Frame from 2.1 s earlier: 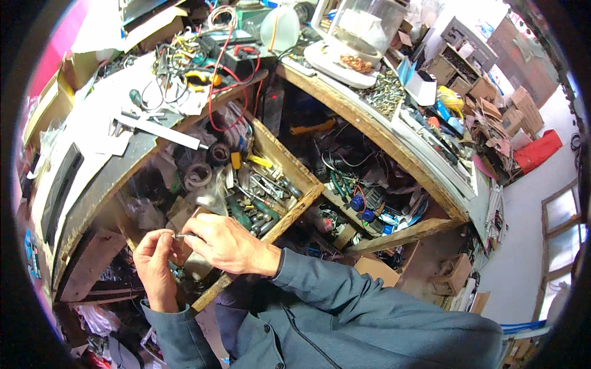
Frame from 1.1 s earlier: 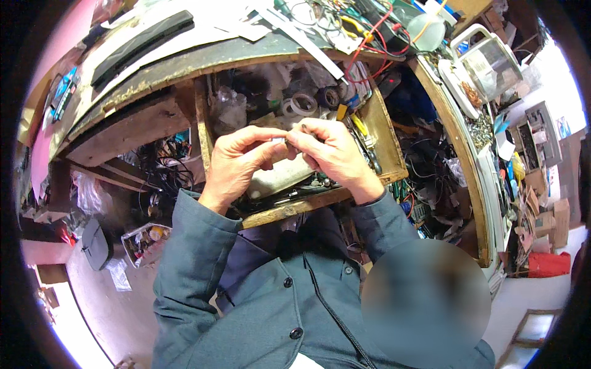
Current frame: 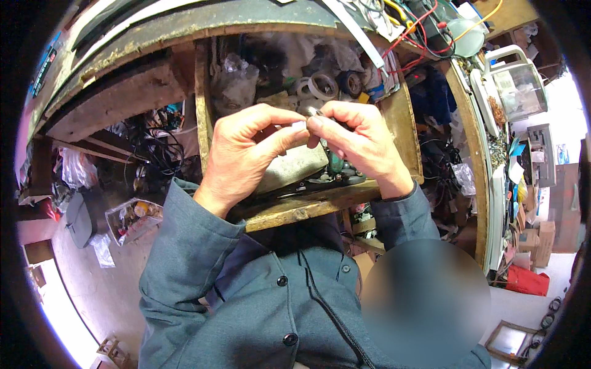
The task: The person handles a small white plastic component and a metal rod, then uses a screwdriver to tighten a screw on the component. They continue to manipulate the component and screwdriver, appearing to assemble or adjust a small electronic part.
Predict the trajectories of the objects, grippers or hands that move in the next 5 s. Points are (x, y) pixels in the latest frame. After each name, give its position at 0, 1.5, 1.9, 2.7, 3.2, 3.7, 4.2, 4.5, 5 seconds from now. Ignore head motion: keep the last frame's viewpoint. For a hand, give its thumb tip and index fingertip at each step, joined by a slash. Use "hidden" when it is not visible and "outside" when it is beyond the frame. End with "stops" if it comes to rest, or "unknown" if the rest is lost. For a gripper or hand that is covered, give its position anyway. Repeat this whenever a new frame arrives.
small square metal clamp with screw: (307, 123) (297, 123) (286, 119) (289, 116) (290, 122) (290, 124) (293, 125) stops
left hand: (301, 132)/(304, 122) (291, 125)/(291, 123) (279, 121)/(279, 117) (280, 122)/(280, 125) (284, 130)/(286, 118) (286, 130)/(287, 120) (287, 135)/(288, 122) (288, 134)/(289, 122) (290, 134)/(293, 124)
right hand: (314, 124)/(315, 134) (303, 122)/(304, 129) (295, 128)/(294, 121) (301, 126)/(305, 116) (310, 117)/(310, 116) (310, 123)/(309, 115) (310, 121)/(310, 115) (311, 128)/(311, 112) (311, 124)/(312, 111)

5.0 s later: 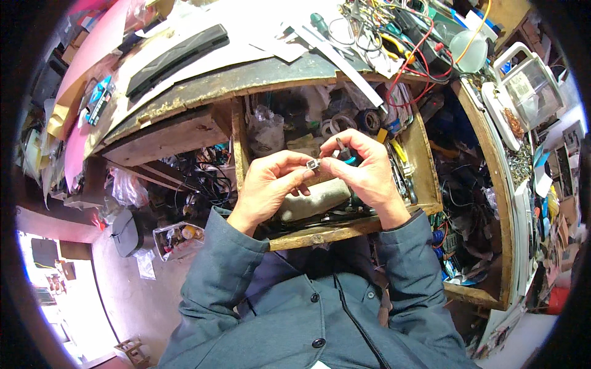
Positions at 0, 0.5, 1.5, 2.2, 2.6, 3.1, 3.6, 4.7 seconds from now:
left hand: (308, 172)/(312, 163) (307, 169)/(309, 162) (303, 161)/(310, 163) (308, 167)/(312, 161) (307, 169)/(310, 166) (304, 167)/(307, 165) stops

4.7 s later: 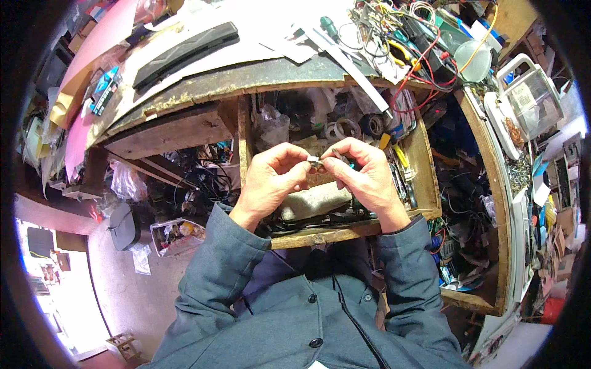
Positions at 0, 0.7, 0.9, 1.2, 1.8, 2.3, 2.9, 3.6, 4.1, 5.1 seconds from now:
small square metal clamp with screw: (313, 160) (314, 161) (314, 162) (313, 163) (314, 165) (314, 165) (316, 168) (315, 165) (316, 166) (298, 157)
stubby teal-handled screwdriver: (350, 163) (352, 163) (349, 161) (351, 183) (346, 163) (344, 163) (343, 162) (340, 161) (331, 170) (316, 184)
left hand: (307, 165)/(309, 159) (314, 171)/(312, 156) (314, 171)/(312, 159) (314, 173)/(311, 160) (313, 173)/(311, 159) (314, 174)/(311, 160) (315, 175)/(312, 163) (315, 174)/(312, 162) (315, 174)/(313, 162) (302, 161)/(295, 153)
right hand: (326, 163)/(326, 160) (326, 167)/(330, 156) (326, 166)/(330, 155) (329, 163)/(331, 153) (326, 167)/(327, 150) (329, 165)/(329, 150) (328, 165)/(325, 153) (326, 171)/(324, 153) (327, 166)/(325, 150) (319, 181)/(321, 170)

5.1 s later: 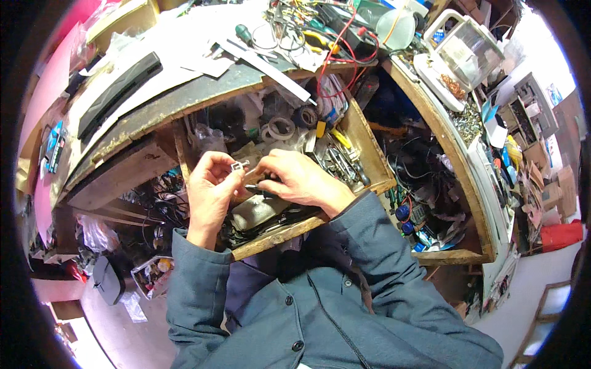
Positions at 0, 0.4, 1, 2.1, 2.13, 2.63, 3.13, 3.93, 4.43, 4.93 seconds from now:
right hand: (265, 184)/(265, 174) (338, 160)/(342, 153) (331, 171)/(339, 162) (344, 171)/(343, 163) (344, 173)/(343, 164) (349, 173)/(345, 169) (345, 163)/(345, 160) (342, 161)/(339, 156) (349, 171)/(344, 172) (321, 177)/(317, 169)

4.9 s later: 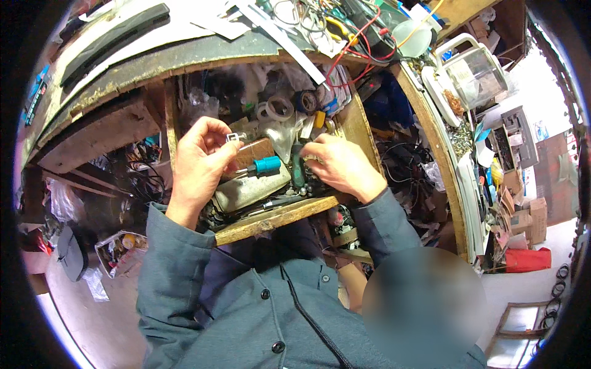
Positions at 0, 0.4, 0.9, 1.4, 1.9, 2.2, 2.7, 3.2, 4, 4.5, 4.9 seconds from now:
dark green-handled screwdriver: (298, 167) (327, 146) (336, 145) (328, 152) hidden hidden hidden hidden hidden hidden hidden
clear plastic bag: (282, 136) (282, 136) (282, 136) (282, 136) (282, 136) (284, 124) (273, 117) stops
left hand: (242, 143)/(231, 137) (241, 143)/(230, 136) (241, 144)/(231, 135) (238, 142)/(229, 133) (241, 142)/(232, 135) (238, 143)/(230, 135) (234, 144)/(230, 134) (226, 136)/(228, 131) stops
right hand: (313, 166)/(309, 157) (320, 147)/(323, 142) (327, 146)/(329, 141) (320, 154)/(322, 151) (313, 162)/(303, 159) (302, 148)/(281, 132) (301, 141)/(285, 129) (305, 148)/(298, 144) (316, 160)/(311, 159) (309, 164)/(305, 163) (317, 156)/(310, 155)

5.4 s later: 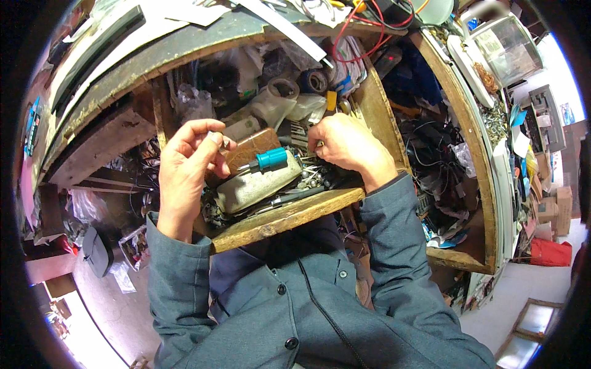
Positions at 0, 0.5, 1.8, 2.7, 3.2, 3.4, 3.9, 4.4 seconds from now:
small square metal clamp with screw: (223, 141) (230, 148) (247, 162) (248, 166) (248, 163) (251, 165) (249, 165) (254, 169)
left hand: (219, 135)/(223, 128) (229, 146)/(231, 136) (253, 166)/(248, 161) (247, 168)/(248, 163) (246, 165)/(245, 160) (250, 168)/(249, 162) (248, 167)/(246, 164) (253, 172)/(251, 167)
right hand: (325, 148)/(318, 148) (316, 159)/(312, 154) (260, 163)/(258, 156) (262, 173)/(264, 166) (260, 176)/(263, 156) (267, 177)/(266, 151) (261, 177)/(260, 157) (263, 171)/(259, 158)

